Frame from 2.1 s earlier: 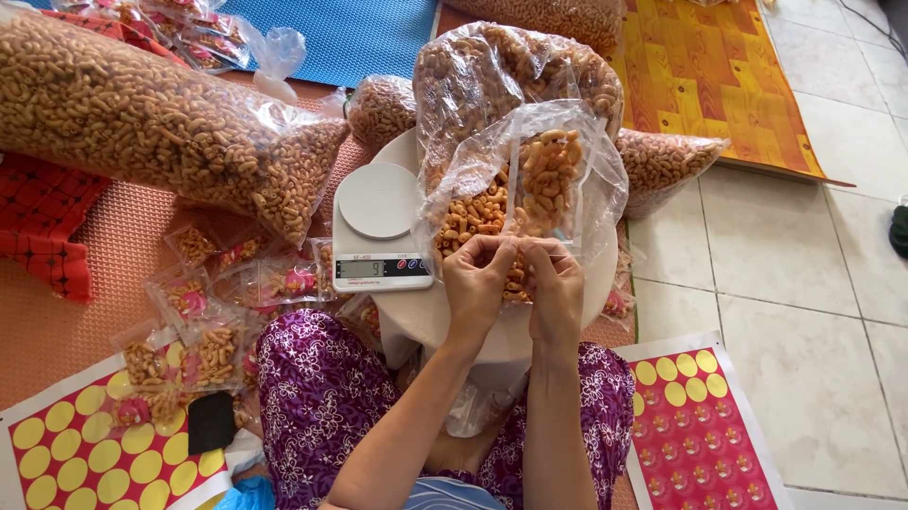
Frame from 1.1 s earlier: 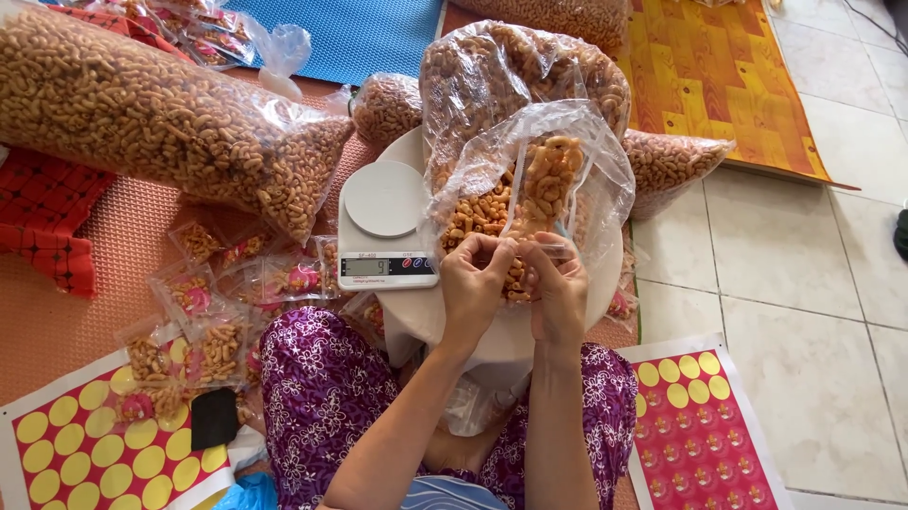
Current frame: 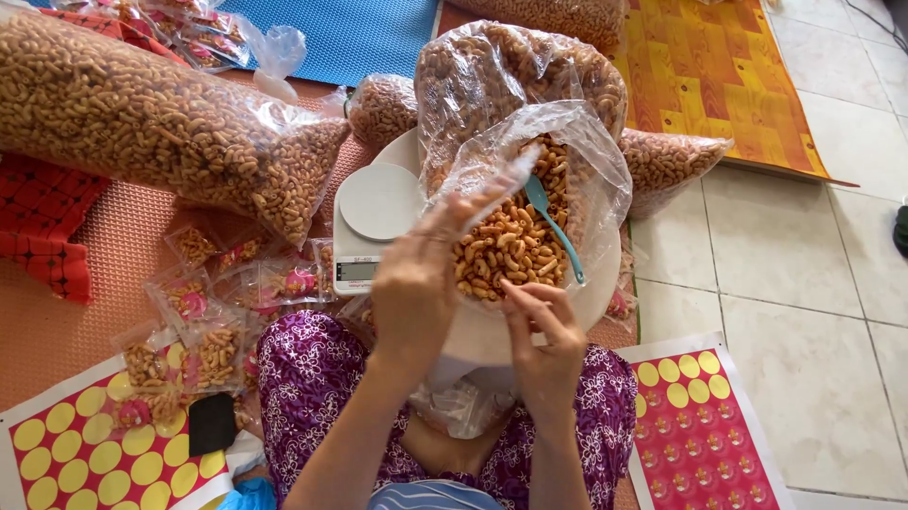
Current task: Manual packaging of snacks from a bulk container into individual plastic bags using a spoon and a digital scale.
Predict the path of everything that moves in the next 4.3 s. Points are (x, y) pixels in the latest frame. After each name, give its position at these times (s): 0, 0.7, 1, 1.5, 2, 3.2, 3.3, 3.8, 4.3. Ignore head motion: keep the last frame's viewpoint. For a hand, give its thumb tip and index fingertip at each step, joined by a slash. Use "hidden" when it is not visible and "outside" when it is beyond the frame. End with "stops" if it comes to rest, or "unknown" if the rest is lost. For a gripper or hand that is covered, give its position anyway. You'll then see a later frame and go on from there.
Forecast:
filled snack pouch with pink sticker: (492, 188) (390, 192) (383, 196) stops
left hand: (448, 234)/(469, 196) (380, 210)/(353, 181) (428, 268)/(421, 238) (493, 410)/(513, 402) (480, 454)/(488, 457) (481, 445)/(488, 453) stops
right hand: (507, 304)/(504, 281) (606, 303)/(610, 281) (593, 303)/(595, 283) (552, 305)/(551, 293) (419, 269)/(413, 258) (409, 262)/(403, 254) (413, 263)/(407, 257) (399, 279)/(390, 265) (404, 290)/(399, 252)

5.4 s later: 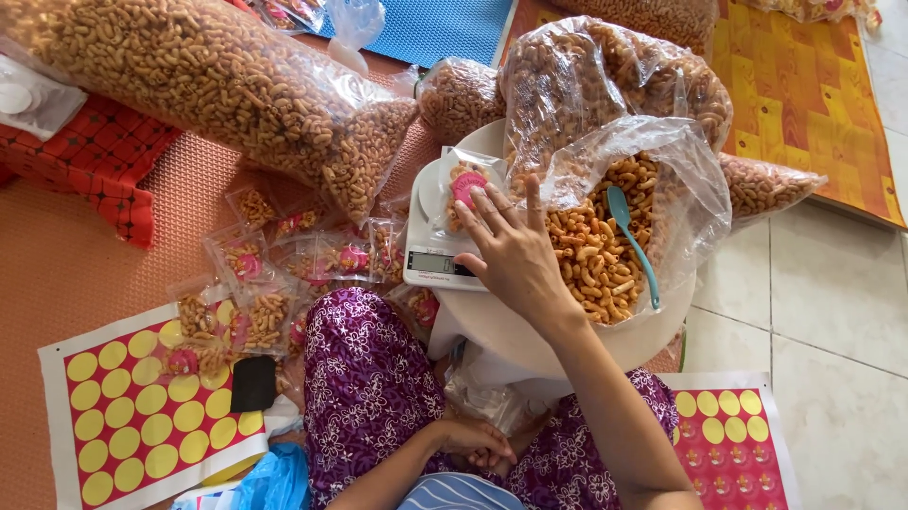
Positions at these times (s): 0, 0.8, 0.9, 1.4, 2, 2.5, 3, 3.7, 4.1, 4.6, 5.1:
filled snack pouch with pink sticker: (470, 190) (580, 184) (704, 210) (726, 304) (711, 323) stops
clear pouch with round sticker: hidden hidden hidden hidden hidden hidden (600, 384) (616, 385) (640, 410) (652, 424) (652, 438)
left hand: (507, 453)/(512, 463) (536, 429)/(550, 424) (534, 356)/(543, 341) (558, 306)/(570, 291) (545, 426)/(570, 408) (594, 375)/(558, 368) (548, 419)/(559, 426) (521, 380)/(483, 349) (477, 383)/(467, 339) (469, 361)/(462, 336) (493, 471)/(475, 460)
right hand: (457, 254)/(459, 203) (600, 217)/(603, 201) (698, 245)/(700, 238) (720, 324)/(726, 313) (643, 321)/(645, 315) (637, 372)/(638, 360) (628, 370)/(622, 355) (635, 403)/(634, 392) (666, 425)/(662, 414) (703, 438)/(708, 395) (712, 442)/(717, 418)

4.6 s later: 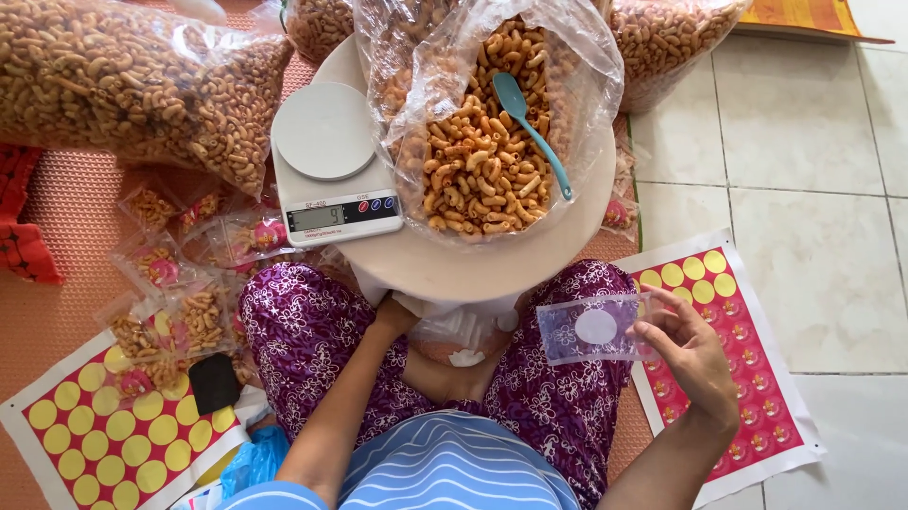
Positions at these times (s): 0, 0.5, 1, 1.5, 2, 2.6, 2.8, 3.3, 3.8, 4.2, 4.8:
clear pouch with round sticker: (593, 329) (576, 349) (559, 160) (499, 167) (503, 159) (520, 154) (525, 154) (507, 147) (507, 144) (485, 132) (495, 144)
left hand: (426, 304)/(416, 281) (443, 411)/(426, 404) (555, 211)/(521, 175) (500, 144)/(496, 106) (466, 122)/(535, 135) (512, 138)/(573, 177) (519, 141)/(568, 180) (504, 104)/(570, 142) (491, 101)/(573, 142) (491, 108)/(567, 132) (490, 119)/(560, 139)
right hand: (642, 332)/(647, 287) (635, 339)/(639, 313) (554, 219)/(634, 188) (512, 250)/(536, 204) (511, 240)/(506, 217) (525, 242)/(513, 232) (538, 243)/(527, 245) (517, 228)/(513, 206) (534, 218)/(521, 203) (536, 198)/(512, 183) (547, 182)/(547, 192)

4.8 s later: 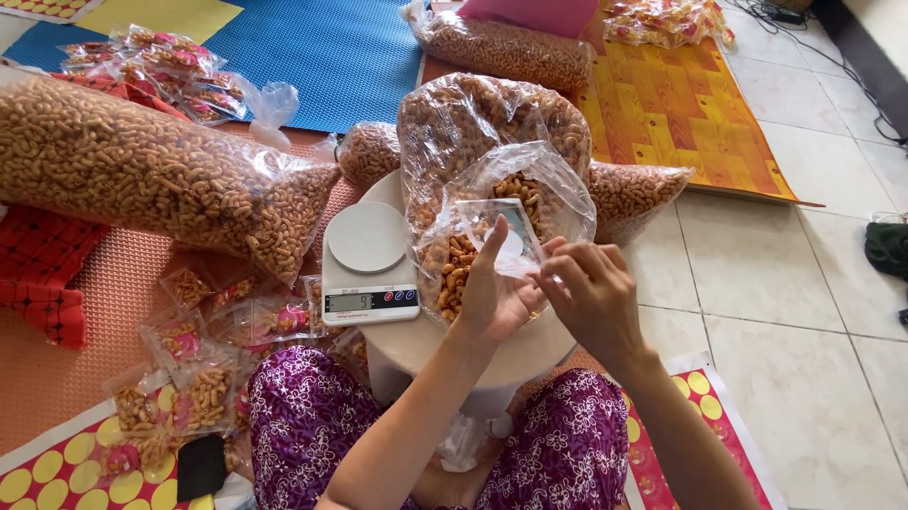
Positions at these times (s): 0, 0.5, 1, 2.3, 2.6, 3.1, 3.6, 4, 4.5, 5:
clear pouch with round sticker: (501, 238) (491, 224) (503, 233) (502, 241) (502, 233) (463, 214) (434, 204) (411, 201) (425, 199) (452, 198)
teal plastic spoon: (514, 220) (514, 220) (514, 220) (514, 220) (514, 220) (514, 220) (514, 220) (514, 220) (514, 220) (531, 231)
left hand: (497, 222)/(545, 239) (504, 219)/(554, 226) (482, 208)/(516, 203) (480, 208)/(513, 216) (513, 218)/(526, 217) (464, 198)/(467, 203) (424, 183)/(461, 194) (390, 178)/(433, 183) (408, 177)/(440, 186) (439, 178)/(473, 192)
right hand: (537, 263)/(538, 270) (528, 278)/(523, 268) (523, 285)/(501, 264) (511, 287)/(521, 284) (520, 287)/(526, 282) (549, 193)/(514, 221) (485, 258)/(469, 250) (485, 209)/(466, 204) (535, 249)/(530, 242) (572, 254)/(559, 238)

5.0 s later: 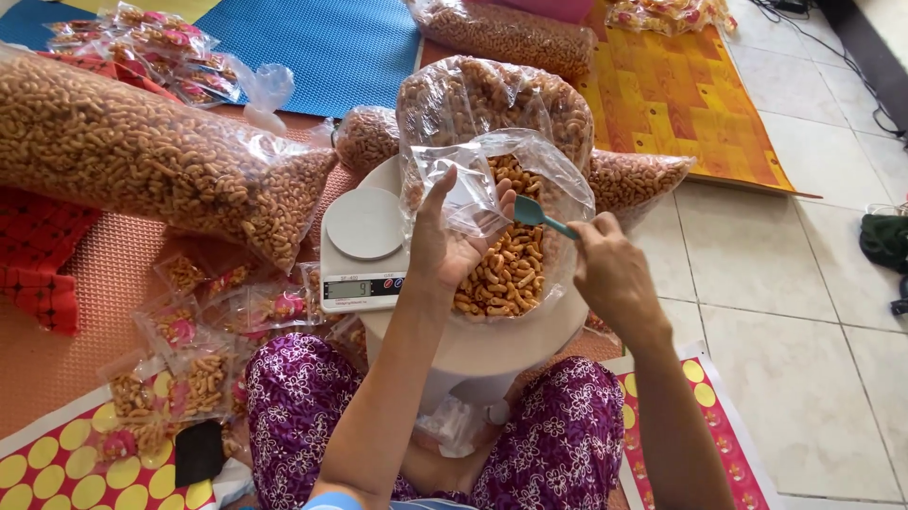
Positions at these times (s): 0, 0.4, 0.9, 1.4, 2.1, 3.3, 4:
teal plastic spoon: (548, 221) (569, 260) (529, 245) (557, 227) (535, 194) (556, 247) (547, 219)
left hand: (445, 167)/(478, 182) (439, 164)/(468, 180) (441, 155)/(466, 174) (452, 146)/(464, 163) (453, 153)/(483, 176) (440, 152)/(461, 170) (442, 151)/(461, 168)
right hand: (577, 246)/(564, 229) (589, 257)/(590, 253) (543, 247)/(540, 241) (580, 235)/(575, 226) (552, 195)/(552, 186) (585, 243)/(585, 243) (574, 224)/(572, 222)

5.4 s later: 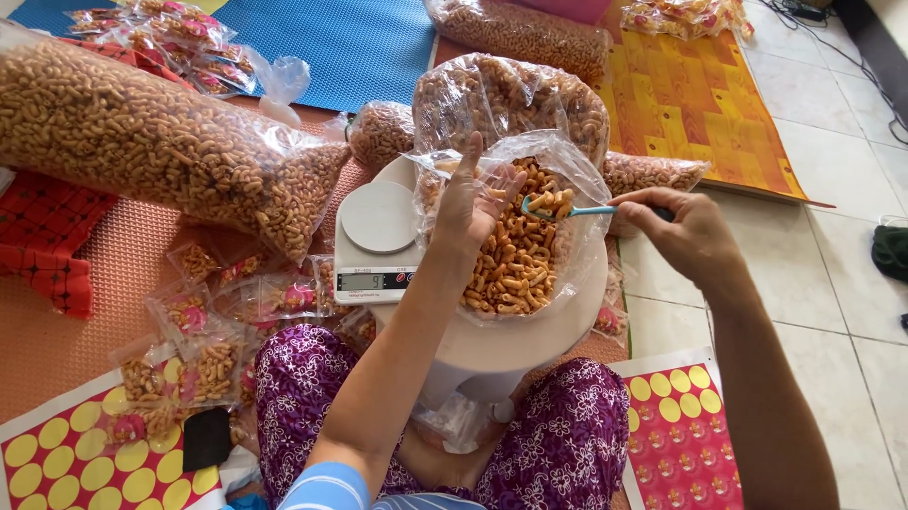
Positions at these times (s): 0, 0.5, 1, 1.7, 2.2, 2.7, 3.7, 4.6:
clear pouch with round sticker: (465, 181) (479, 191) (483, 184) (481, 183) (466, 183) (467, 181) (472, 183) (492, 181)
teal plastic spoon: (572, 211) (548, 190) (543, 172) (554, 181) (558, 227) (542, 225) (583, 204) (541, 175)
left hand: (472, 137)/(485, 159) (481, 147)/(503, 169) (465, 135)/(497, 165) (467, 149)/(498, 157) (441, 136)/(476, 160) (453, 134)/(481, 159) (467, 145)/(486, 162) (473, 137)/(508, 166)
right hand: (624, 212)/(617, 205) (575, 196)/(578, 181) (585, 176)/(574, 181) (598, 196)/(594, 187) (572, 233)/(575, 228) (565, 232)/(561, 225) (638, 209)/(624, 199) (557, 173)/(558, 171)

